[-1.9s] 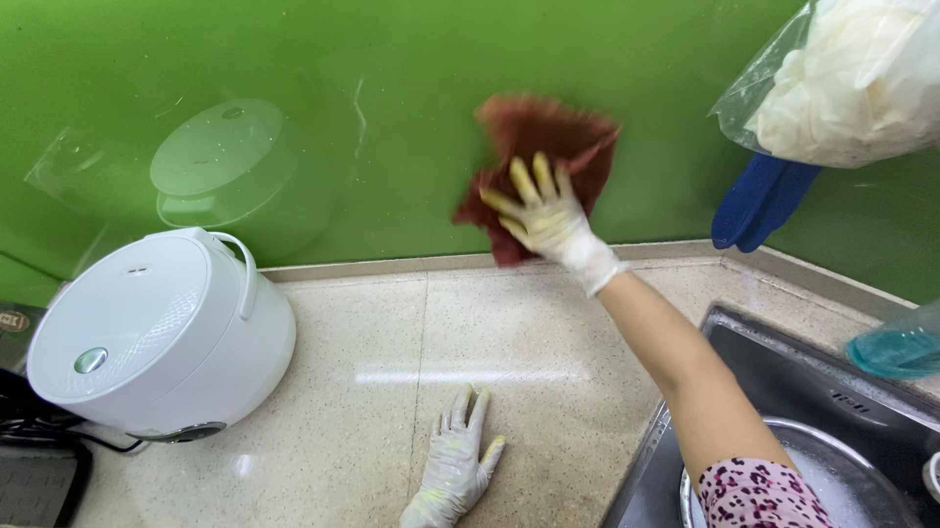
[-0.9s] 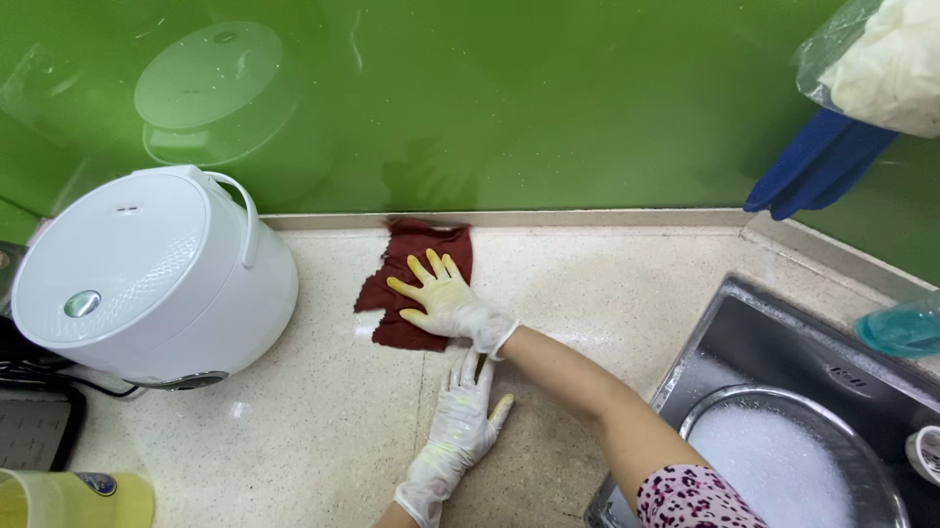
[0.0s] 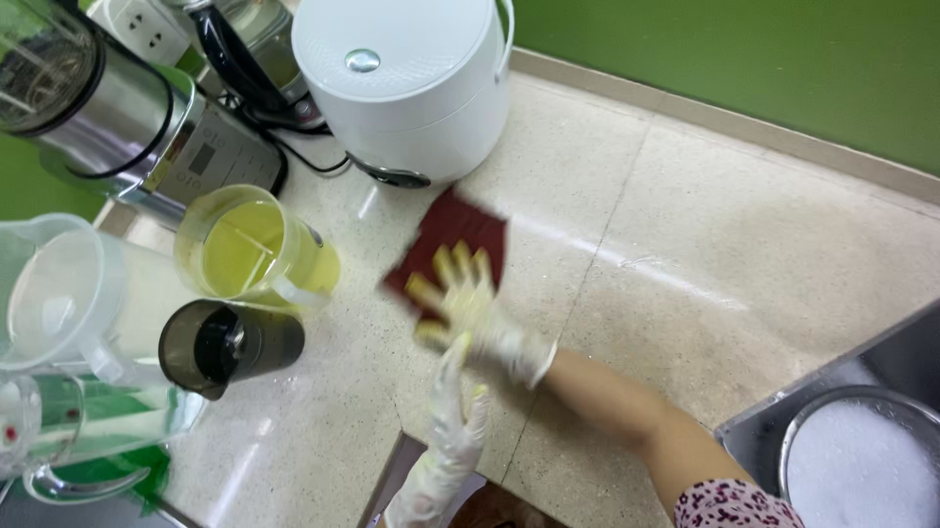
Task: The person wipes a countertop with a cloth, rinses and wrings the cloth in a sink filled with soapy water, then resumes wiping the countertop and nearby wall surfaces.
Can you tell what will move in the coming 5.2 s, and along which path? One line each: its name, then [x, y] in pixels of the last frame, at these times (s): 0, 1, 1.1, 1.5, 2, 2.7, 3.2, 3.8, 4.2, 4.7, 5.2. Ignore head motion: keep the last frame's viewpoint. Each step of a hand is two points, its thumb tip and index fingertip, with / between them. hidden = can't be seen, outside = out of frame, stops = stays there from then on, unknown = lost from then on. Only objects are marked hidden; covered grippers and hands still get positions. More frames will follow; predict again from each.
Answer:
dark red cloth: [449, 252] outside outside outside outside [905, 505] [851, 470] [858, 464] [857, 461] [887, 497] outside
left hand: [482, 381]/[462, 338] [776, 525]/[807, 488] outside outside outside [809, 460]/[800, 434] [827, 417]/[816, 435] [820, 425]/[800, 428] [848, 437]/[824, 434] [900, 483]/[884, 484] outside
right hand: [413, 344]/[410, 282] outside outside outside outside [857, 481]/[897, 489] [927, 482]/[939, 487] [916, 484]/outside [870, 473]/[888, 465] outside outside

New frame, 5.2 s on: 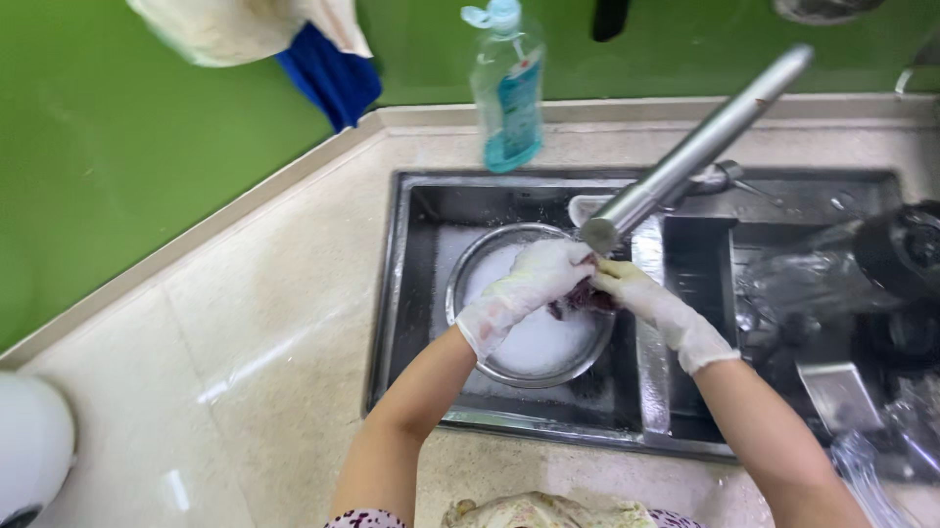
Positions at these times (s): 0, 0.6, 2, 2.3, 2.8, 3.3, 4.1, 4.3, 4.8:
dark red cloth: [583, 293] [556, 284] [537, 292] [538, 289] [555, 293] [547, 262] [562, 297] [559, 305] [561, 282]
left hand: [590, 271]/[589, 264] [553, 281]/[564, 269] [532, 261]/[553, 261] [541, 262]/[559, 260] [546, 266]/[552, 277] [521, 256]/[525, 274] [566, 279]/[587, 293] [566, 293]/[580, 301] [580, 287]/[576, 298]
right hand: [590, 287]/[578, 270] [556, 285]/[554, 260] [544, 273]/[549, 271] [548, 267]/[559, 266] [584, 275]/[589, 261] [574, 266]/[571, 260] [565, 265]/[542, 263] [550, 267]/[531, 259] [560, 255]/[561, 239]

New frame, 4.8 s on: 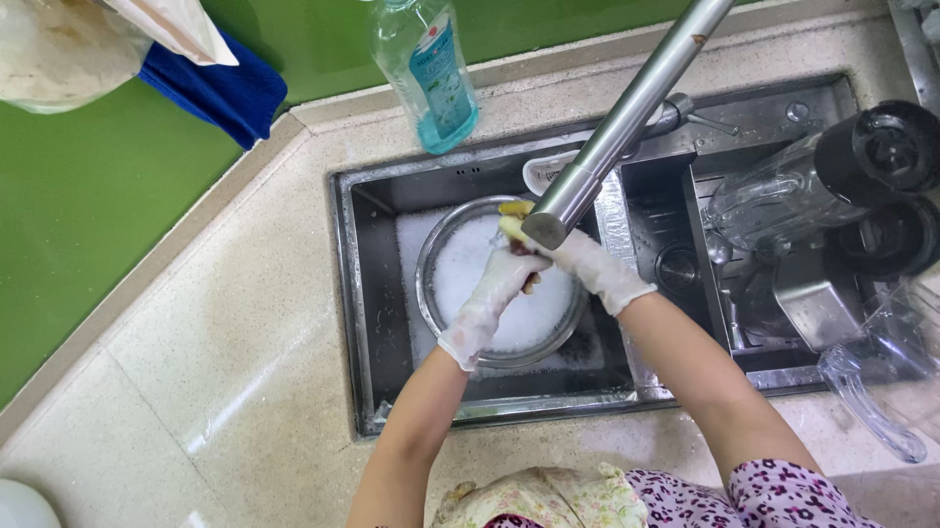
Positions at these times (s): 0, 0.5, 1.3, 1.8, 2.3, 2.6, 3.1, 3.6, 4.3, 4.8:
dark red cloth: [523, 257] [522, 315] [510, 317] [314, 408] [388, 399] [356, 430] [213, 482] [250, 449] outside outside
left hand: [543, 257]/[541, 268] [521, 303]/[549, 303] [517, 336]/[507, 323] [348, 411]/[297, 402] [410, 398]/[378, 351] [313, 455]/[283, 399] [162, 491]/[225, 458] [210, 468]/[223, 440] [97, 443]/[100, 411] [172, 425]/[203, 402]
right hand: [516, 229]/[514, 211] [500, 270]/[474, 263] [509, 282]/[507, 274] [560, 275]/[576, 243] [497, 318]/[477, 276] [382, 370]/[381, 358] [238, 374]/[252, 355] [277, 411]/[288, 394] outside [43, 78]/outside

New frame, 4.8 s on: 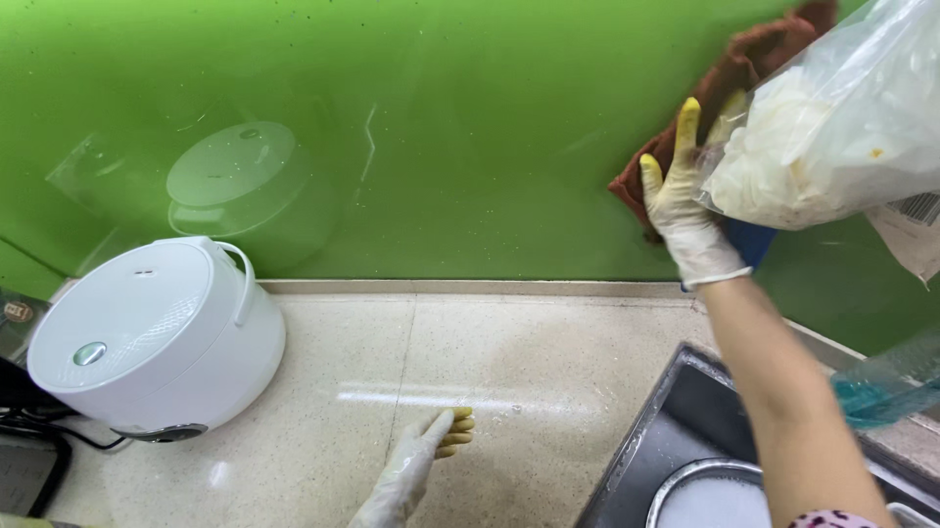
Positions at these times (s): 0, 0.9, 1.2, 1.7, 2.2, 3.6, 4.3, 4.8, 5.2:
dark red cloth: [712, 117] [611, 321] [394, 433] [348, 357] outside outside [485, 489] [522, 427] [654, 371]
left hand: [447, 412]/[465, 415] [439, 486]/[456, 482] outside outside outside outside outside outside outside
right hand: [636, 173]/[678, 125] [588, 352]/[595, 313] [383, 520]/[367, 451] [325, 378]/[329, 339] outside outside [439, 494]/[447, 447] [502, 451]/[483, 414] [613, 369]/[669, 349]

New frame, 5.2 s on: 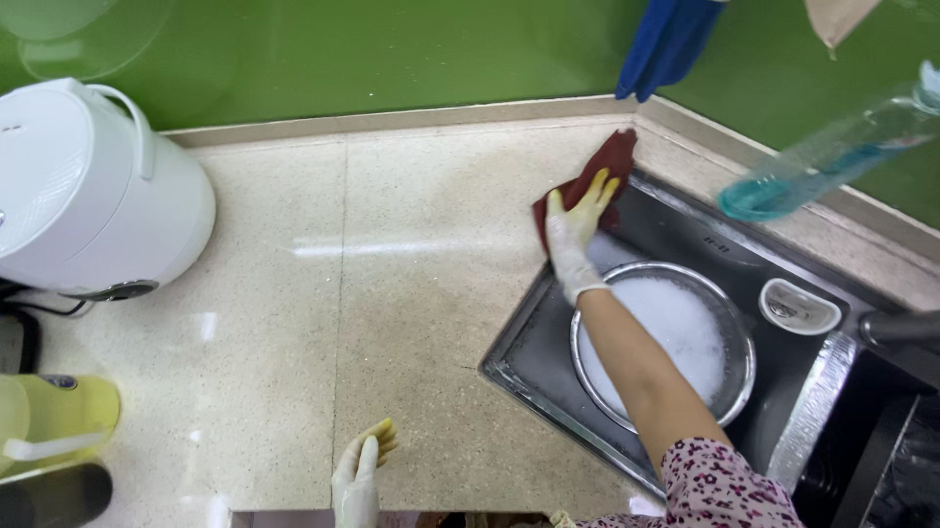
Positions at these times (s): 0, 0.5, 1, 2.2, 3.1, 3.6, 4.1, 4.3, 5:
dark red cloth: [587, 194] [522, 355] [721, 399] [668, 329] [712, 375] [846, 397] [815, 358] [804, 386] outside
left hand: [368, 438]/[380, 425] [462, 351]/[475, 341] [628, 335]/[637, 332] [641, 335]/[639, 334] [665, 326]/[664, 332] [748, 380]/[757, 393] [758, 403]/[750, 398] [750, 419]/[745, 410] [660, 414]/[658, 410]
right hand: [549, 196]/[603, 171] [507, 395]/[506, 345] [707, 390]/[692, 368] [633, 335]/[632, 333] [689, 395]/[678, 377] [801, 372]/[753, 335] [758, 343]/[734, 327] [763, 374]/[746, 361] [788, 481]/[823, 437]

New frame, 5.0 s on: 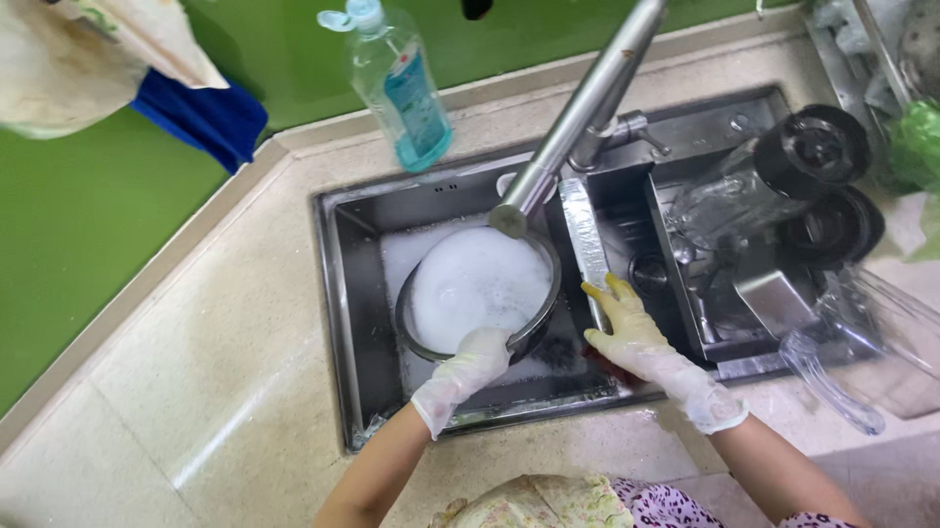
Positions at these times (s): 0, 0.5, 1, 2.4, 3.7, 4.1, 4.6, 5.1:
stainless steel bowl: [479, 290] [490, 315] [510, 276] [481, 282] [494, 287] [508, 289] [457, 325] [459, 271]
left hand: [506, 352]/[507, 348] [480, 321]/[484, 308] [489, 283]/[499, 290] [355, 311]/[390, 296] [549, 338]/[550, 290] [417, 320]/[408, 299] [368, 278]/[366, 276] [407, 345]/[390, 270]
right hand: [591, 335]/[588, 282] [639, 189]/[657, 124] [507, 206]/[503, 206] [561, 237]/[546, 246] [572, 267]/[556, 269] [596, 266]/[576, 270] [492, 327]/[497, 327] [456, 373]/[435, 347]

